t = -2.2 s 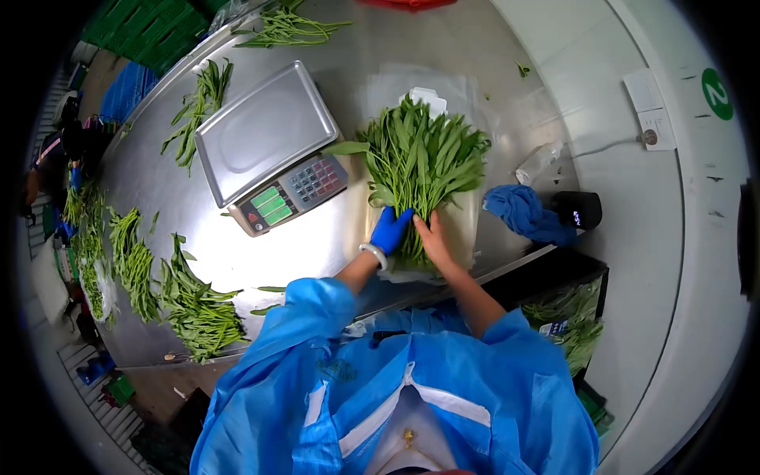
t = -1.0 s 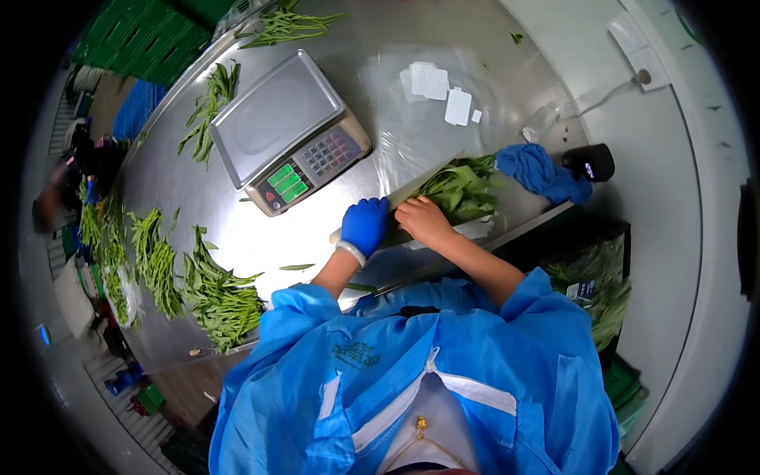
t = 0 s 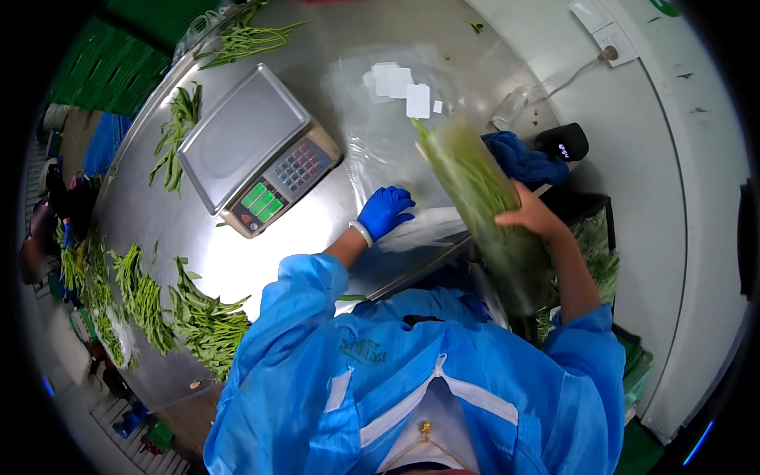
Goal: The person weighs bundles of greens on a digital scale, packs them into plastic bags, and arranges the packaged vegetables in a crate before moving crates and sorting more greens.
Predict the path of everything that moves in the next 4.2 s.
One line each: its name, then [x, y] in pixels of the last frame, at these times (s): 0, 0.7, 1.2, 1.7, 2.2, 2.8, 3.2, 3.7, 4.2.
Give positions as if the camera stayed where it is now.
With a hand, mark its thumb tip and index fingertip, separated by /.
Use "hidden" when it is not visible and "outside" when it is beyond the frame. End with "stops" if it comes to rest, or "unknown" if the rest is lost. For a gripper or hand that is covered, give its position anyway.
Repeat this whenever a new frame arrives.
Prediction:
bunch of leafy greens: [493, 214] [468, 273] [485, 286] [445, 264] [446, 216] [423, 247] [410, 233] [401, 316] hidden
translucent yellowish wrapping sheet: [489, 214] [464, 275] [477, 286] [431, 262] [437, 211] [404, 192] [368, 172] [372, 239] [407, 236]
clear plastic bag with label: [394, 142] [415, 149] [430, 162] [495, 191] [451, 195] [415, 246] [403, 256] [391, 373] [372, 376]
left hand: [410, 212]/[413, 205] [415, 206]/[420, 201] [431, 187]/[435, 184] [488, 213]/[493, 213] [446, 265]/[455, 262] [374, 260]/[393, 286] [338, 249]/[357, 263] [328, 386]/[355, 366] [335, 345]/[370, 360]
right hand: [497, 222]/[494, 182] [483, 288]/[469, 262] [493, 276]/[479, 276] [466, 214]/[448, 220] [465, 195]/[458, 184] [457, 241]/[457, 214] [475, 236]/[488, 242] [500, 314]/[514, 318] [390, 430]/[403, 418]

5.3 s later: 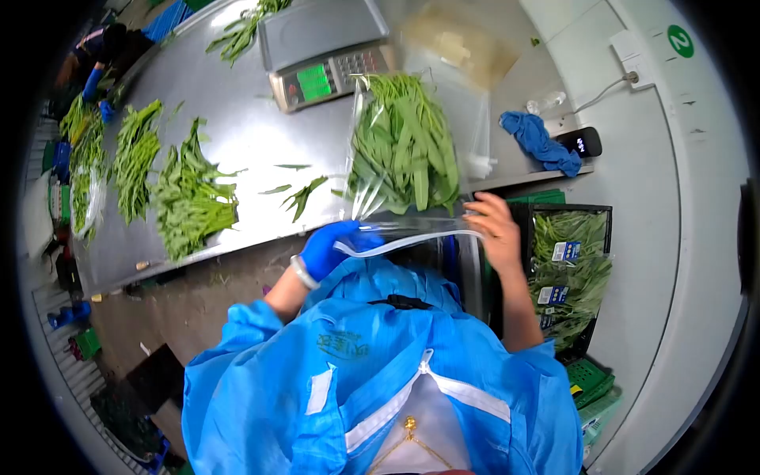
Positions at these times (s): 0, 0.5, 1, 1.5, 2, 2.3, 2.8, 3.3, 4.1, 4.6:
bunch of leafy greens: [404, 148] [401, 185] [400, 192] [398, 189] [396, 192] [395, 187] [394, 190] [391, 183] [398, 175] [506, 220]
clear plastic bag with label: [404, 160] [402, 196] [401, 203] [400, 200] [398, 203] [397, 197] [394, 198] [391, 183] [398, 175] [506, 220]
left hand: [355, 223]/[376, 230] [370, 266]/[377, 261] [369, 270]/[378, 264] [366, 271]/[373, 264] [369, 279]/[377, 268] [358, 264]/[364, 254] [354, 265]/[365, 249] [345, 216]/[347, 231] [359, 208]/[373, 213] [466, 175]/[463, 160]
right hand: [471, 225]/[469, 218] [382, 287]/[380, 275] [378, 294]/[380, 287] [373, 289]/[373, 280] [369, 288]/[370, 283] [407, 299]/[409, 292] [439, 252]/[434, 239] [437, 216]/[438, 227] [427, 221]/[424, 199] [543, 277]/[578, 252]

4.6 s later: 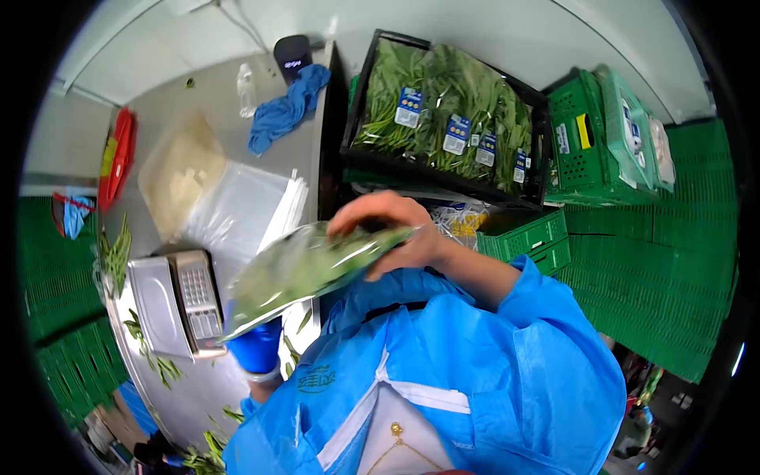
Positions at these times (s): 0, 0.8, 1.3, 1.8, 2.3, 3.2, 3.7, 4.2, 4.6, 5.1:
bunch of leafy greens: [311, 267] [499, 116] [522, 114] [506, 116] [504, 111] [524, 207] outside outside outside outside
clear plastic bag with label: [311, 267] [499, 116] [522, 114] [506, 116] [504, 111] [523, 207] outside outside outside outside
black crate of bagged greens: [449, 119] [449, 119] [449, 119] [449, 119] [449, 119] [496, 190] [548, 452] [528, 469] outside outside
left hand: [264, 300]/[254, 290] [492, 107]/[483, 95] [488, 94]/[488, 73] [478, 91]/[479, 72] [430, 81]/[428, 60] [415, 84]/[416, 93] [643, 414]/[627, 402] [598, 429]/[594, 429] [579, 452]/[577, 451] [579, 458]/[577, 458]
right hand: [362, 281]/[342, 226] [527, 106]/[533, 104] [526, 112]/[541, 95] [487, 129]/[497, 104] [503, 144]/[506, 117] [559, 239]/[554, 245] outside outside outside outside

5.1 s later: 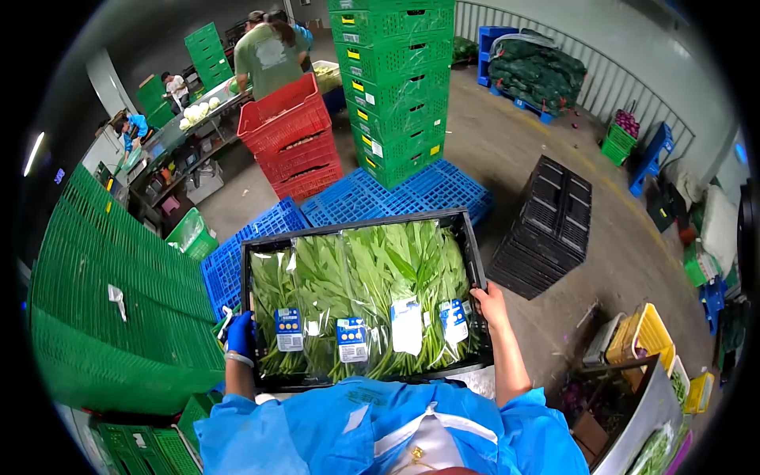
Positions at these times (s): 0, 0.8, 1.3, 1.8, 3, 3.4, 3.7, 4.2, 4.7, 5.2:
bunch of leafy greens: [401, 291] [444, 158] [461, 156] [467, 175] [476, 175] [476, 175] [476, 175] [476, 175] hidden hidden
clear plastic bag with label: [401, 297] [444, 159] [463, 157] [468, 176] [475, 175] [475, 175] [475, 175] [475, 175] hidden hidden
black crate of bagged greens: [363, 300] [420, 167] [451, 159] [455, 171] [481, 156] [503, 154] stops
left hand: [248, 310]/[249, 319] [341, 166]/[342, 170] [382, 166]/[384, 169] [393, 178]/[393, 180] [450, 178]/[450, 183] [473, 200]/[474, 203] [514, 179]/[513, 181] [567, 207]/[565, 204] [547, 184]/[540, 183] [563, 165]/[566, 172]
right hand: [474, 290]/[474, 287] [482, 166]/[482, 166] [490, 159]/[495, 164] [495, 179]/[497, 183] [492, 184]/[492, 186] [548, 190]/[551, 189] [564, 194]/[573, 198] [605, 195]/[611, 193] [555, 200]/[559, 201] [557, 203]/[557, 212]

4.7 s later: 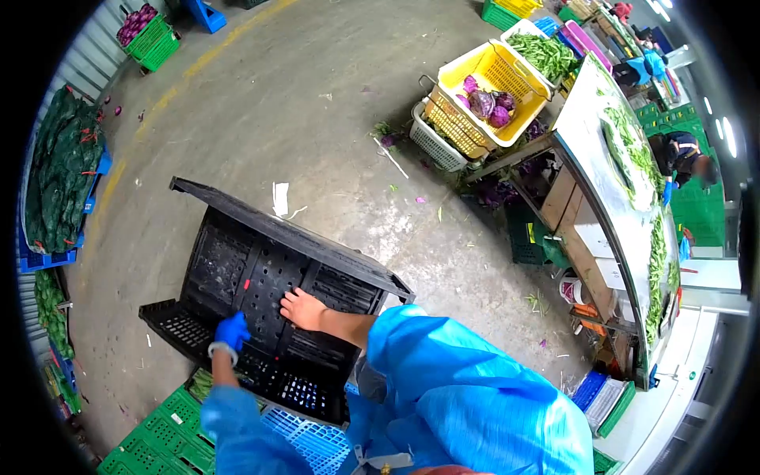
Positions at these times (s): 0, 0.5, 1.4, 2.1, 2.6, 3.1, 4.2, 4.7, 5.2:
empty black folding crate: [273, 303] [285, 306] [484, 317] [522, 313] [499, 321] [502, 321] [588, 429] [609, 436] [618, 423]
left hand: [250, 326]/[247, 330] [199, 285]/[209, 274] [555, 311]/[562, 308] [514, 322]/[514, 323] [485, 299]/[491, 301] [481, 300]/[483, 304] [575, 379]/[567, 379] [619, 390]/[615, 393] [631, 378]/[629, 377]
right hand: [291, 328]/[286, 313] [345, 390]/[359, 381] [447, 400]/[450, 400] [543, 358]/[537, 347] [519, 367]/[509, 355] [520, 357]/[515, 360] [619, 457]/[618, 457] [615, 467]/[614, 468] [619, 454]/[618, 457]

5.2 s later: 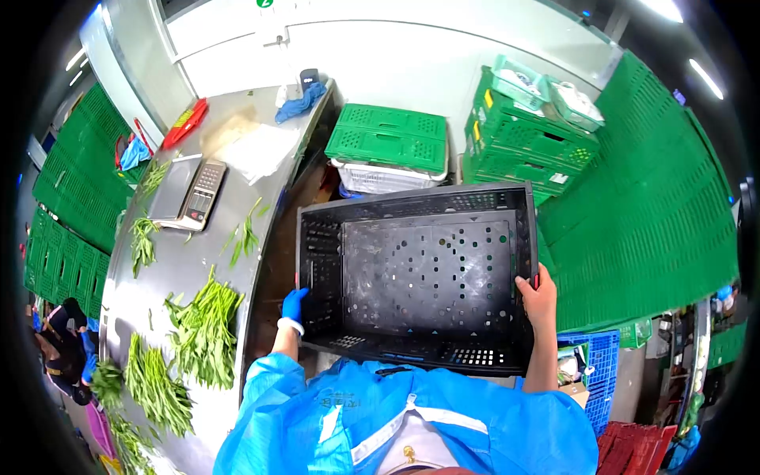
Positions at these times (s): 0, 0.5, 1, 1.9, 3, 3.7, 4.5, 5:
empty black folding crate: [418, 275] [396, 135] [397, 124] hidden hidden hidden hidden hidden
bunch of leafy greens: [207, 332] [207, 332] [207, 332] [203, 344] [184, 317] [174, 371] [189, 380] [174, 310]
handful of leafy greens: hidden hidden hidden hidden [171, 300] [122, 259] [122, 239] [162, 289]
left hand: [305, 290]/[308, 289] [308, 142]/[309, 145] [326, 188]/[327, 187] [213, 323]/[218, 327] [201, 305]/[202, 309] [179, 346]/[179, 348] [185, 359]/[187, 365] [187, 304]/[189, 303]
right hand: [520, 277]/[526, 266] [481, 135]/[483, 134] [457, 126]/[460, 120] [209, 300]/[205, 290] [197, 294]/[198, 296] [142, 256]/[143, 257] [133, 230]/[134, 225] [183, 290]/[186, 290]

